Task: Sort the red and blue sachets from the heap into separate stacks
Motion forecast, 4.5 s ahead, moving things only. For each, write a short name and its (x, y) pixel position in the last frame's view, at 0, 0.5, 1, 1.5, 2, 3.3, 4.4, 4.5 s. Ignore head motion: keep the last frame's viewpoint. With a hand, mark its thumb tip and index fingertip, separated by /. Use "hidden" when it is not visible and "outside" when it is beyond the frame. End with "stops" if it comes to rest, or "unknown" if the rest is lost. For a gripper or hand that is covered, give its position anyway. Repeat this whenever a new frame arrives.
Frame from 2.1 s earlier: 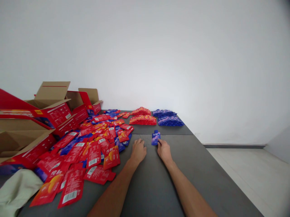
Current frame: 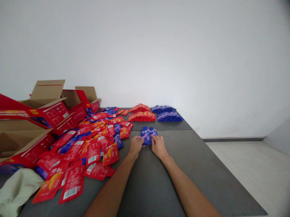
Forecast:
blue sachet: (154, 133) (155, 132) (157, 132) (161, 132) (161, 132) stops
blue sachet: (145, 137) (148, 134) (151, 131) (155, 131) (154, 132) stops
blue sachet: (118, 142) (118, 142) (118, 142) (118, 142) (118, 142) (123, 131) (140, 132) (143, 130)
red sachet with orange fruit picture: (111, 155) (111, 155) (111, 155) (111, 155) (111, 155) (104, 160) (110, 158) (110, 158)
left hand: (144, 138)/(143, 139) (147, 137)/(149, 135) (153, 139)/(154, 136) (157, 138)/(161, 138) (150, 139)/(152, 135) (120, 136)/(122, 131) (142, 135)/(139, 135) (144, 133)/(141, 132)
right hand: (153, 139)/(150, 136) (152, 142)/(150, 137) (156, 140)/(153, 137) (161, 139)/(157, 138) (157, 140)/(154, 136) (137, 145)/(134, 143) (142, 146)/(138, 141) (147, 143)/(143, 135)

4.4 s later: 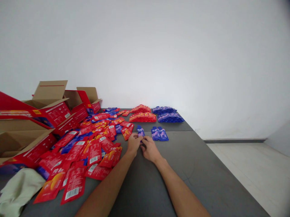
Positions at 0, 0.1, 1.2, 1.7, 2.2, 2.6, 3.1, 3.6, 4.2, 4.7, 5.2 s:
blue sachet: (156, 134) (156, 134) (157, 132) (161, 133) (162, 132) (161, 131) (163, 134) stops
blue sachet: (141, 133) (144, 131) (151, 132) (155, 131) (157, 131) (157, 130) (157, 134) stops
blue sachet: hidden hidden hidden hidden hidden hidden (118, 128) (118, 128) (118, 128) (118, 132) (138, 137)
left hand: (143, 135)/(140, 135) (146, 133)/(143, 132) (156, 140)/(157, 134) (160, 141)/(162, 134) (161, 141)/(164, 134) (159, 143)/(162, 133) (135, 140)/(136, 134) (120, 135)/(122, 130) (118, 132)/(120, 131) (113, 132)/(115, 132) (134, 144)/(137, 140)
right hand: (143, 146)/(139, 141) (149, 143)/(144, 136) (162, 142)/(159, 134) (167, 143)/(163, 134) (167, 142)/(163, 133) (162, 141)/(158, 132) (138, 140)/(134, 134) (122, 136)/(121, 130) (123, 137)/(122, 131) (120, 142)/(119, 139) (137, 137)/(136, 141)

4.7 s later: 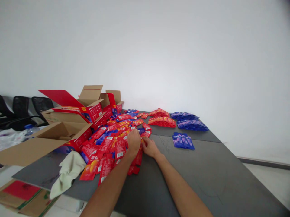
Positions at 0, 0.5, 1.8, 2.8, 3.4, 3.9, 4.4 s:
blue sachet: (140, 133) (159, 140) (174, 138) (176, 137) stops
left hand: (137, 132)/(138, 133) (157, 147)/(160, 143) (175, 141)/(177, 140) (182, 148)/(183, 142) (156, 141)/(155, 136) (137, 137)/(136, 134) (128, 133)/(129, 129)
right hand: (143, 143)/(141, 140) (161, 140)/(158, 144) (182, 148)/(181, 141) (186, 149)/(184, 141) (165, 146)/(162, 140) (141, 141)/(139, 139) (135, 136)/(137, 134)

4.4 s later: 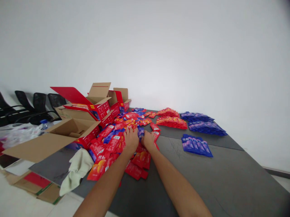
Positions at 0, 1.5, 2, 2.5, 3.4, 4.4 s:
blue sachet: (141, 133) (174, 146) (179, 141) (185, 142) (185, 139) (182, 143)
left hand: (136, 133)/(137, 129) (169, 141)/(170, 143) (176, 143)/(178, 144) (181, 139)/(181, 140) (190, 152)/(190, 144) (135, 143)/(131, 136)
right hand: (143, 137)/(145, 134) (182, 141)/(179, 147) (201, 148)/(196, 142) (192, 153)/(194, 145) (193, 153)/(194, 144) (142, 152)/(142, 143)

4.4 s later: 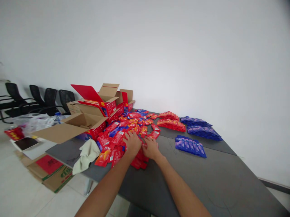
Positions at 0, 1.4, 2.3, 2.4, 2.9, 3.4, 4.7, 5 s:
blue sachet: hidden hidden hidden hidden hidden (130, 139) (164, 141) (171, 145)
blue sachet: hidden (133, 137) (132, 140) (132, 140) (133, 141) hidden (166, 152) (177, 163)
blue sachet: hidden hidden hidden hidden hidden hidden (166, 156) (165, 162)
left hand: (137, 138)/(134, 132) (130, 139)/(132, 132) (128, 133)/(129, 133) (129, 133)/(129, 133) (131, 132)/(130, 134) (130, 131)/(130, 133) (159, 137)/(160, 136) (166, 140)/(167, 140)
right hand: (143, 146)/(143, 139) (132, 149)/(135, 138) (130, 148)/(134, 137) (130, 148)/(133, 137) (134, 145)/(134, 140) (130, 147)/(134, 138) (168, 159)/(167, 151) (175, 153)/(175, 153)

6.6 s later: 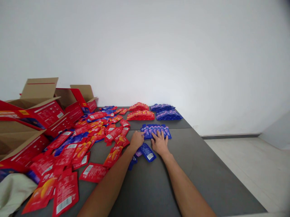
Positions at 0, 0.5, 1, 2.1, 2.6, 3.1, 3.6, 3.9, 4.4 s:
blue sachet: (148, 153) (148, 155) (142, 152) (143, 139) (143, 140) (138, 135) (140, 131) stops
left hand: (143, 136)/(146, 133) (139, 152)/(146, 147) (135, 148)/(142, 148) (145, 145)/(141, 142) (143, 146)/(139, 143) (137, 137)/(136, 140) (138, 132)/(139, 130) (137, 133)/(139, 132) (138, 135)/(143, 131)
right hand: (153, 140)/(152, 133) (147, 141)/(144, 143) (142, 159)/(139, 145) (146, 139)/(147, 145) (148, 137)/(147, 146) (149, 138)/(147, 139) (147, 143)/(146, 135) stops

